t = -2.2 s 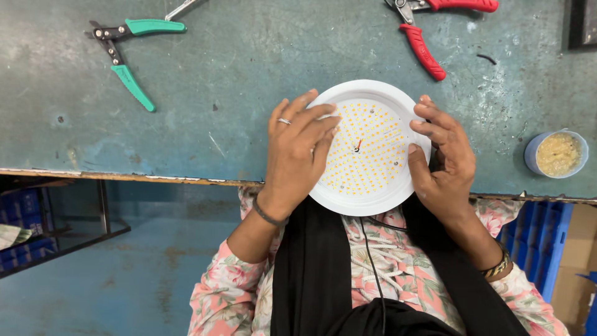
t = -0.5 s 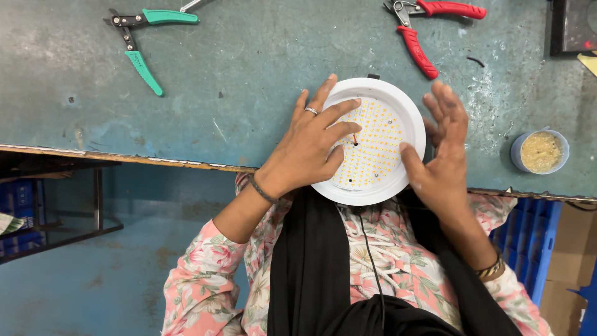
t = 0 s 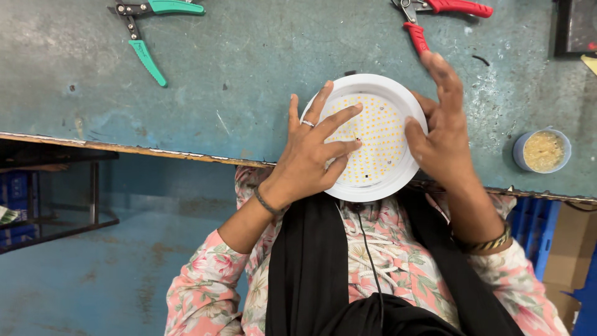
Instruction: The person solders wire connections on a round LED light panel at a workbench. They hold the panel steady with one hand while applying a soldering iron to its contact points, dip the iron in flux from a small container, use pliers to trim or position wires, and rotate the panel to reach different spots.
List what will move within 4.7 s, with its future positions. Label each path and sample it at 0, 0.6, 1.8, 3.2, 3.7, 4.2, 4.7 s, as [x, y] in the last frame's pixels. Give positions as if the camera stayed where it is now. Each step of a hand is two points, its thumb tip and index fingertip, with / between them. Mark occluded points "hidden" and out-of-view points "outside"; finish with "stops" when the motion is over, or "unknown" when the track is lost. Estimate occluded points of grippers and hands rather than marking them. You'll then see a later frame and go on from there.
round white LED panel: [363, 137] [365, 138] [380, 134] stops
small blue flux cup: [543, 150] [543, 150] [543, 150] [441, 160] [400, 148] stops
left hand: [344, 158]/[357, 152] [356, 152]/[368, 147] [369, 141]/[366, 141] [372, 143]/[368, 137] stops
right hand: [411, 119]/[435, 59] [405, 155]/[434, 105] [425, 107]/[441, 57] [427, 183]/[517, 141] [396, 171]/[454, 122] [394, 172]/[459, 124] [392, 174]/[453, 125]

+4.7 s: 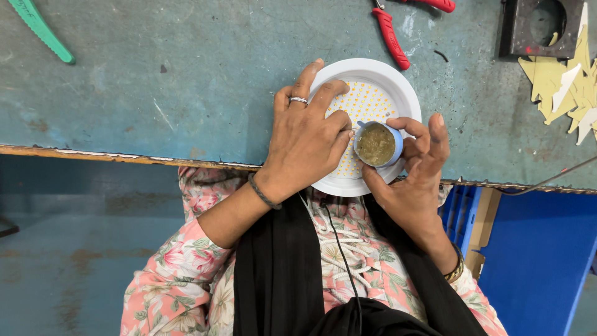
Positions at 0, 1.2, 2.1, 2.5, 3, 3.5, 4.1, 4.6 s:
right hand: [365, 166]/[436, 118] [363, 167]/[430, 120] [365, 165]/[434, 116] [364, 160]/[433, 113] [365, 160]/[433, 114] [362, 164]/[429, 117] [360, 164]/[426, 119] [374, 169]/[453, 122]

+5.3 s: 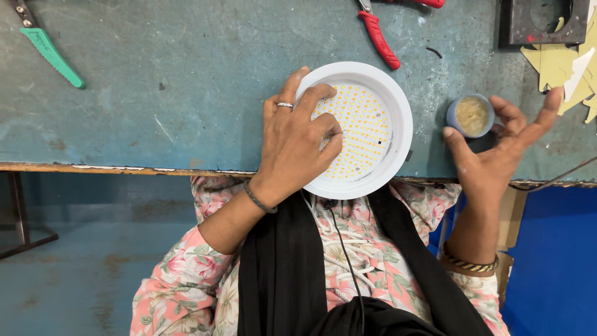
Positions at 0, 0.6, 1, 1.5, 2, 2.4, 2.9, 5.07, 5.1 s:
round white LED panel: [344, 131] [342, 132] [349, 130] [350, 130] [349, 130] [347, 131] [348, 132] [251, 85] [251, 85]
blue-handled soldering iron: hidden hidden hidden [485, 179] [478, 178] [470, 180] [574, 153] [572, 278] [572, 282]
left hand: [336, 136]/[329, 138] [334, 135]/[329, 132] [341, 133]/[335, 131] [342, 133]/[336, 132] [342, 135]/[337, 135] [340, 135]/[336, 132] [340, 134]/[331, 133] [502, 67]/[501, 56] [506, 68]/[506, 56]
right hand: [449, 139]/[543, 116] outside outside [458, 170]/[504, 162] [442, 162]/[462, 160] [434, 164]/[453, 167] [565, 144]/[583, 143] [596, 235]/[577, 217] outside/[577, 221]

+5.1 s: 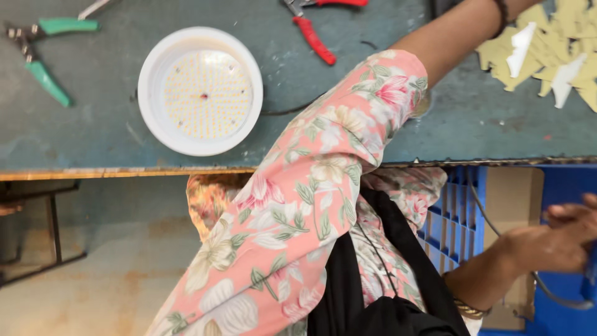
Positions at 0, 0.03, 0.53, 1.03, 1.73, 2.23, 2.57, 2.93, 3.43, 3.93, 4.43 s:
round white LED panel: [201, 91] [201, 91] [201, 91] [201, 91] [201, 91] [201, 91] [201, 91] [201, 91] [201, 91] [201, 91] [214, 99]
blue-handled soldering iron: [591, 271] [593, 276] hidden hidden [518, 173] [498, 171] [483, 163] [479, 160] [507, 177] [515, 128] [497, 115]
thin silver solder wire: hidden hidden hidden [378, 33] [401, 1] outside [406, 0] outside [398, 3] outside outside

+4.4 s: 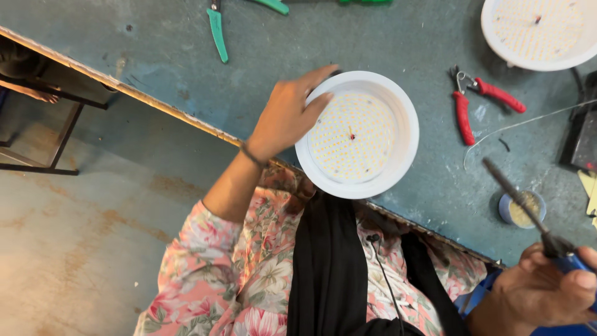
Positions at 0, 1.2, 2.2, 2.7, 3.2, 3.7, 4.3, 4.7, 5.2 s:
round white LED panel: [356, 134] [370, 169] [372, 174] [370, 172] [367, 171] [370, 173] [368, 176] [359, 176] [374, 175]
small blue flux cup: [522, 208] [522, 208] [522, 208] [522, 208] [522, 208] [522, 208] [522, 208] [522, 208] [489, 208]
blue-handled soldering iron: [562, 254] [483, 214] [482, 210] [484, 212] [484, 213] [502, 215] [568, 249] [575, 223] [585, 218]
left hand: [330, 97]/[332, 68] [347, 177]/[363, 170] [359, 191]/[360, 184] [358, 189]/[351, 184] [353, 177]/[358, 176] [359, 181]/[355, 180] [355, 183]/[352, 178] [346, 184]/[341, 182] [363, 183]/[357, 181]
right hand: [580, 285]/[573, 267] [479, 238]/[498, 219] [479, 230]/[497, 215] [478, 234]/[498, 217] [481, 235]/[498, 219] [497, 239]/[518, 223] [556, 268]/[590, 262] [480, 220]/[555, 222] [457, 224]/[566, 227]

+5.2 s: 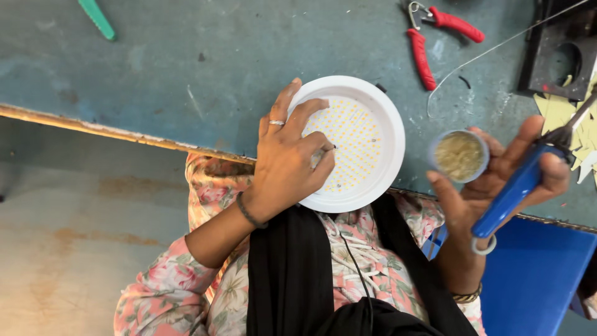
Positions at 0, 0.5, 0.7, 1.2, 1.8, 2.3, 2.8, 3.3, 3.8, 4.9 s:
small blue flux cup: [458, 156] [375, 149] [367, 149] [362, 149] [360, 147] [362, 147] [357, 147] [357, 147] [373, 142] [461, 137]
blue-handled soldering iron: [550, 151] [429, 128] [417, 130] [406, 134] [402, 134] [405, 134] [396, 137] [396, 135] [421, 131] [532, 159]
left hand: [329, 153]/[322, 152] [334, 150]/[327, 146] [334, 149]/[326, 145] [334, 149]/[327, 143] [334, 150]/[326, 142] [331, 149]/[325, 144] [330, 151]/[323, 145] [330, 149]/[322, 146] [329, 149]/[321, 143] [317, 147]/[312, 148]
right hand: [428, 175]/[533, 164] [359, 169]/[408, 147] [354, 166]/[397, 149] [348, 165]/[388, 148] [350, 163]/[384, 147] [352, 163]/[388, 147] [345, 164]/[380, 151] [347, 163]/[378, 149] [356, 160]/[400, 148] [502, 185]/[548, 166]

